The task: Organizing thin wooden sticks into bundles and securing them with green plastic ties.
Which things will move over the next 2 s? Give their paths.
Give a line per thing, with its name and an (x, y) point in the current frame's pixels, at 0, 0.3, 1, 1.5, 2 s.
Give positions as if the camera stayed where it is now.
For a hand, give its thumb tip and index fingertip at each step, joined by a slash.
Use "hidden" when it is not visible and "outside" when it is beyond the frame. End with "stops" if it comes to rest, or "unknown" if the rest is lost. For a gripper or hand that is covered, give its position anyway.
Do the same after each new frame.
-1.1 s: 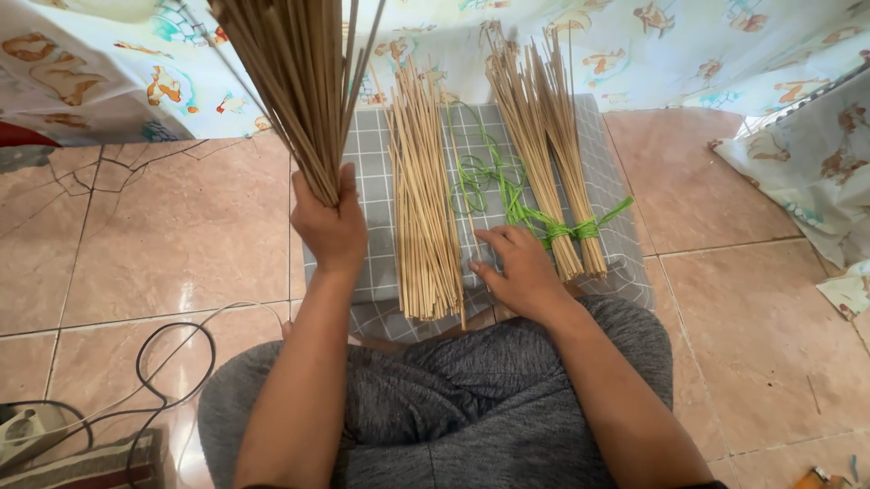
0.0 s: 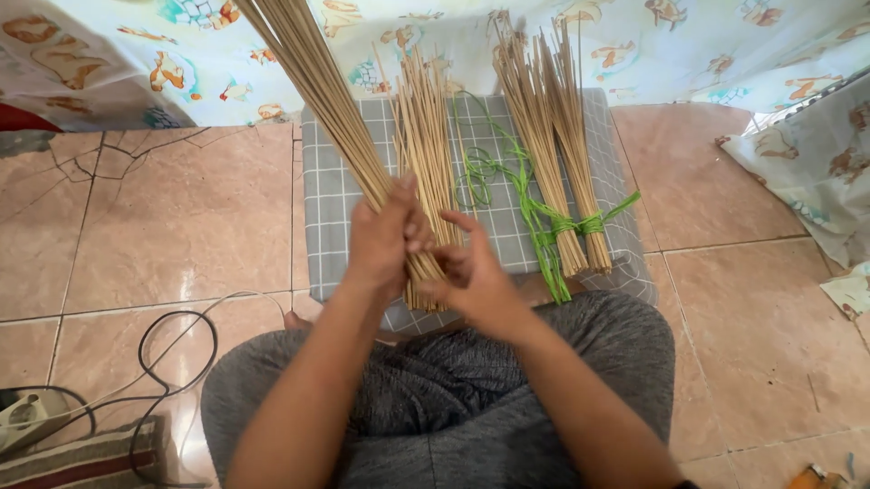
untied bundle of thin wooden sticks: (333, 109) (350, 113) (321, 101) (261, 77) (396, 110)
left hand: (405, 170)/(414, 212) (461, 204)/(452, 226) (415, 176)/(406, 196) (358, 163)/(366, 193) (433, 197)/(434, 221)
right hand: (420, 288)/(440, 214) (436, 287)/(439, 220) (417, 284)/(461, 197) (549, 211)/(552, 194) (494, 191)/(491, 192)

